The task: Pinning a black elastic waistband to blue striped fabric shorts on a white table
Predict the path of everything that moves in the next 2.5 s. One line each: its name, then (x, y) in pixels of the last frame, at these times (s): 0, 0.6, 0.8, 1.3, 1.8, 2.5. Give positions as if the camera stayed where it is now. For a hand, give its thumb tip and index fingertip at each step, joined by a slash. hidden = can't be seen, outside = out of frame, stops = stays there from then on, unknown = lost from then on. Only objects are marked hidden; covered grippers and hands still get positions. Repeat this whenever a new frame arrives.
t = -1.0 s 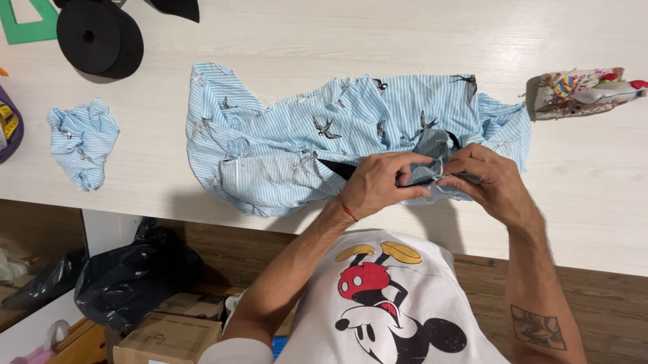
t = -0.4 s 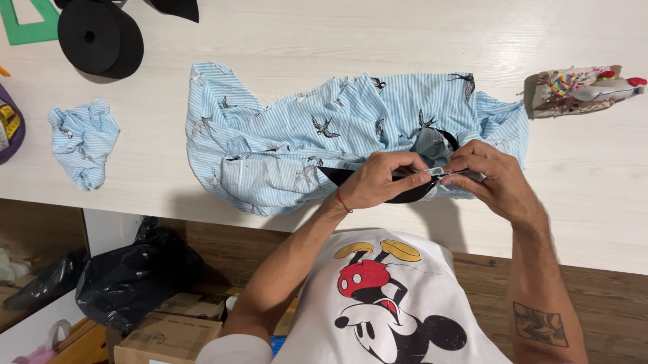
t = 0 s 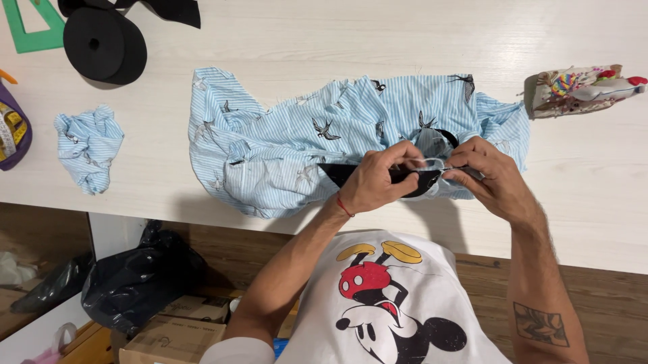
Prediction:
black elastic waistband: (403, 178) (385, 152) (381, 148) (402, 153) (386, 155) (382, 158)
left hand: (420, 177)/(421, 166) (428, 177)/(419, 168) (430, 184)/(414, 172) (394, 153)/(393, 151) (427, 188)/(431, 149) (425, 182)/(419, 179)
right hand: (446, 177)/(446, 167) (447, 156)/(446, 153) (444, 160)/(442, 158) (438, 170)/(437, 167) (433, 172)/(433, 176) (427, 197)/(431, 175)

